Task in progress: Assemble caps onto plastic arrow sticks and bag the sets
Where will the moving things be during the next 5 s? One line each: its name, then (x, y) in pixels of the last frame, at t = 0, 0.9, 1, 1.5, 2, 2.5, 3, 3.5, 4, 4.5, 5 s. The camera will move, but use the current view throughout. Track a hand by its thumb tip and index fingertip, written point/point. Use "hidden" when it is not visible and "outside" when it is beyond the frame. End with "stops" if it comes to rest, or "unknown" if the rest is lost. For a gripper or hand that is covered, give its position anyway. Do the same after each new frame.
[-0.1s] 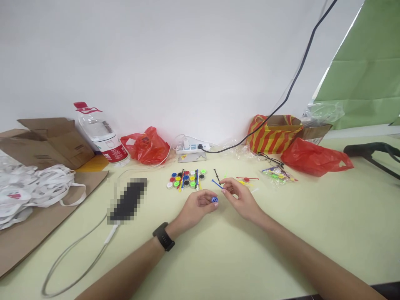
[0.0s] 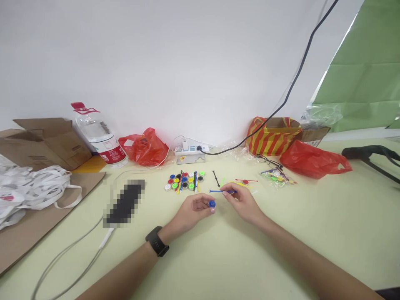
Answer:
blue round cap: (212, 203) (211, 201) (211, 201) (210, 207) (211, 203) (210, 199) (209, 199) (209, 199) (211, 200) (214, 204) (228, 186)
blue arrow stick: (220, 192) (208, 201) (207, 202) (212, 207) (209, 206) (212, 200) (211, 198) (211, 199) (213, 201) (216, 205) (228, 183)
left hand: (218, 210)/(216, 203) (216, 206)/(215, 201) (215, 205)/(215, 201) (215, 211)/(212, 210) (212, 204)/(210, 208) (209, 200)/(209, 198) (209, 200)/(207, 198) (210, 201)/(207, 199) (212, 203)/(209, 201) (214, 210)/(211, 205) (216, 209)/(215, 200)
right hand: (223, 191)/(221, 192) (217, 204)/(215, 203) (217, 205)/(216, 207) (219, 208)/(217, 211) (220, 203)/(217, 205) (226, 192)/(221, 182) (226, 185)/(220, 188) (241, 177)/(244, 200) (220, 197)/(217, 199) (216, 205)/(217, 207) (232, 188)/(231, 188)

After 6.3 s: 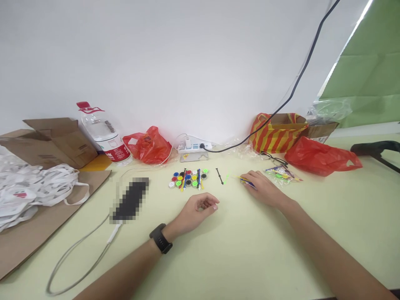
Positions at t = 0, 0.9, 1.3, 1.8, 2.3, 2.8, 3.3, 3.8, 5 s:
blue arrow stick: (249, 182) (257, 183) stops
black arrow stick: (219, 176) (218, 177) (220, 198) (218, 204) (216, 207) (215, 207) (217, 206) (217, 198) (214, 180)
left hand: (219, 207)/(219, 206) (222, 211)/(224, 215) (213, 206)/(218, 200) (212, 204)/(215, 207) (215, 208)/(216, 211) (215, 209)/(217, 210) (214, 207)/(217, 210) (209, 200)/(211, 205) (215, 211)/(217, 214)
right hand: (247, 184)/(241, 180) (224, 204)/(218, 195) (224, 205)/(217, 198) (221, 207)/(217, 209) (221, 206)/(220, 210) (223, 206)/(223, 210) (222, 206)/(222, 210) (230, 201)/(225, 204) (221, 200)/(213, 186)

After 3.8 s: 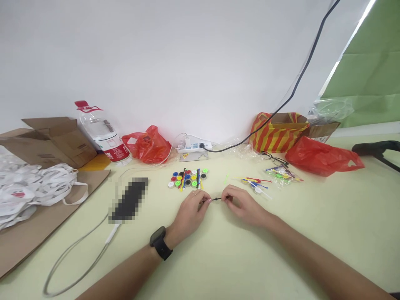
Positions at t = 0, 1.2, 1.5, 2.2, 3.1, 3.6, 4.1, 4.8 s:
black arrow stick: (216, 199) (213, 181) (213, 180) (213, 181) (225, 184) (227, 186) (226, 181) (211, 196)
black round cap: (204, 176) (204, 176) (204, 176) (204, 176) (198, 185) (195, 190) (200, 193) (213, 198)
left hand: (209, 201)/(210, 206) (215, 212)/(217, 215) (215, 211)/(217, 215) (214, 212)/(216, 215) (201, 195)/(200, 189) (194, 191)/(194, 183) (200, 196)/(205, 188) (218, 206)/(216, 196)
right hand: (229, 202)/(225, 206) (220, 201)/(212, 186) (220, 201)/(212, 187) (219, 201)/(212, 187) (233, 187)/(228, 187) (234, 188)/(229, 189) (236, 185)/(230, 185) (225, 197)/(221, 197)

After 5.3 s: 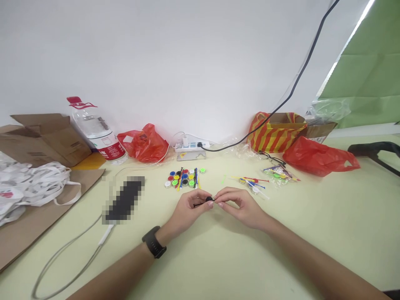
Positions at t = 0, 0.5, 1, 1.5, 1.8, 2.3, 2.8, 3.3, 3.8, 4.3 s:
black arrow stick: (210, 200) (214, 215) (214, 220) (215, 219) (216, 215) (216, 205) (216, 202) (217, 205) (219, 209) (234, 196)
black round cap: (209, 199) (212, 215) (212, 220) (214, 219) (218, 211) (214, 201) (214, 200) (215, 202) (215, 204) (232, 195)
left hand: (215, 204)/(213, 200) (216, 220)/(216, 218) (215, 225)/(216, 225) (217, 224)/(216, 224) (218, 212)/(217, 211) (214, 204)/(212, 199) (214, 203)/(211, 200) (214, 205)/(211, 201) (218, 210)/(213, 206) (218, 214)/(216, 206)
right hand: (219, 204)/(213, 206) (224, 217)/(219, 222) (225, 222)/(220, 227) (226, 221)/(222, 226) (225, 203)/(220, 201) (231, 189)/(223, 183) (233, 182)/(241, 210) (218, 203)/(222, 209) (217, 208)/(223, 214) (235, 198)/(239, 200)

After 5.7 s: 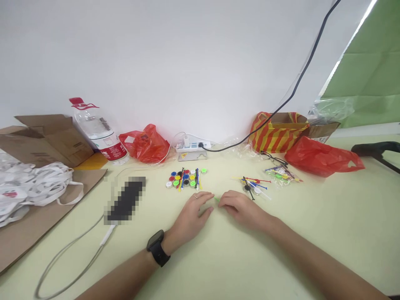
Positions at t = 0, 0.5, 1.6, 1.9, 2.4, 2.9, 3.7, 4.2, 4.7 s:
green arrow stick: (217, 199) (214, 203) (221, 184) hidden hidden hidden (225, 187) (222, 191) (223, 191)
left hand: (211, 208)/(217, 198) (209, 206)/(215, 206) (207, 200)/(210, 196) (211, 206)/(216, 209) stops
right hand: (227, 205)/(220, 211) (225, 208)/(218, 211) (222, 195)/(218, 181) (219, 197)/(216, 179) (218, 196)/(216, 178) (218, 199)/(215, 178) (232, 181)/(232, 191) (226, 188)/(221, 186) (227, 187)/(223, 187)

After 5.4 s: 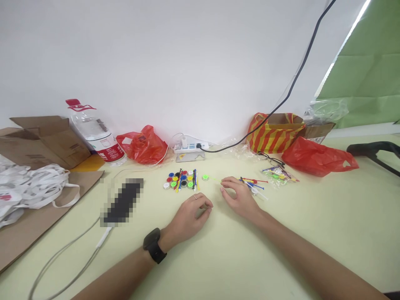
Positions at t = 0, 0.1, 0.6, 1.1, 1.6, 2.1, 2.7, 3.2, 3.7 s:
green arrow stick: (219, 193) (219, 193) (227, 188) (224, 203) (221, 218) (225, 218) (229, 218) (230, 215) (224, 209)
green round cap: (205, 178) (205, 178) (205, 178) (205, 178) (206, 182) (209, 191) (213, 205) (209, 209) (206, 206)
left hand: (209, 208)/(213, 211) (209, 208)/(213, 211) (203, 201)/(207, 195) (212, 211)/(220, 203) (209, 208)/(216, 206) (204, 204)/(206, 201) (212, 213)/(217, 206) (209, 214)/(212, 209) (212, 211)/(213, 204)
right hand: (223, 189)/(219, 188) (223, 188)/(219, 189) (233, 182)/(232, 193) (218, 200)/(208, 184) (214, 200)/(207, 184) (211, 208)/(208, 208) (239, 214)/(234, 216) (239, 211)/(237, 212) (237, 209)/(236, 213)

